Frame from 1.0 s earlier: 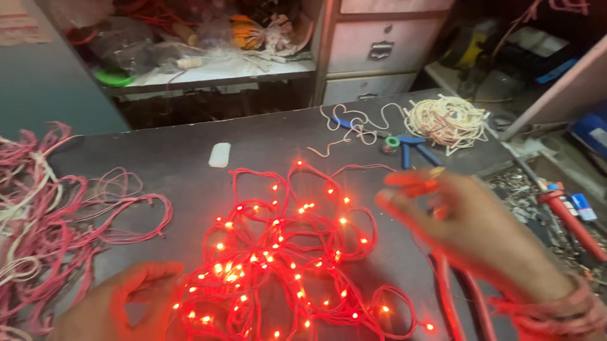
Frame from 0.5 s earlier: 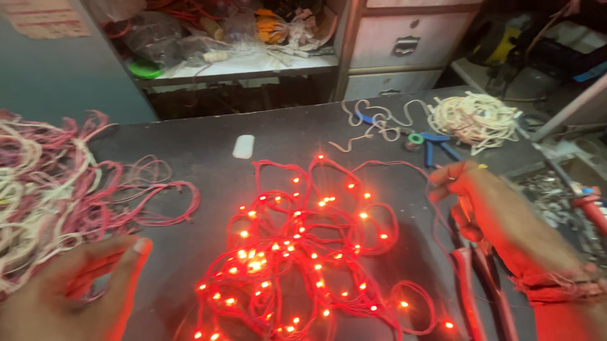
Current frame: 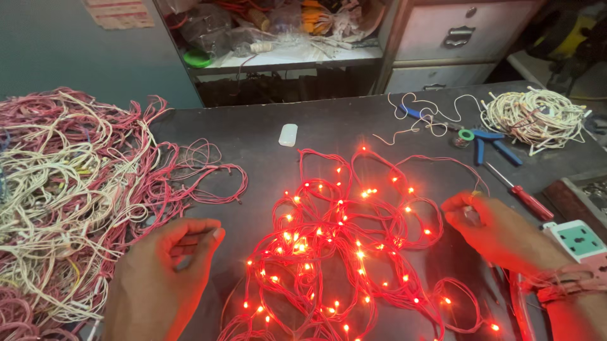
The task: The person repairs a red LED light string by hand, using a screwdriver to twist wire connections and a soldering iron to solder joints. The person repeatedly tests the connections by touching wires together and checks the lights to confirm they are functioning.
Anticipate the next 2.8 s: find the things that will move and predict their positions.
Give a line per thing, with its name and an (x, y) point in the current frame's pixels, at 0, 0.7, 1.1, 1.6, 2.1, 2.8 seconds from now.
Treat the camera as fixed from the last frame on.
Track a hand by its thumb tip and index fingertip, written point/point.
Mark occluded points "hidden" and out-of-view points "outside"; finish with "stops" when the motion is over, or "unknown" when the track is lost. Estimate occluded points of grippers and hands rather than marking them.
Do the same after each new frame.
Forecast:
red LED light string: (343, 244) (343, 244) (342, 254) (340, 256) (339, 261) (312, 243)
left hand: (219, 233)/(213, 226) (251, 265)/(257, 237) (264, 266)/(258, 236) (262, 250)/(261, 240) (268, 242)/(274, 230) (162, 194)/(175, 172)
right hand: (453, 218)/(452, 211) (413, 220)/(417, 206) (379, 242)/(391, 224) (376, 251)/(395, 238) (368, 256)/(375, 239) (363, 256)/(369, 224)

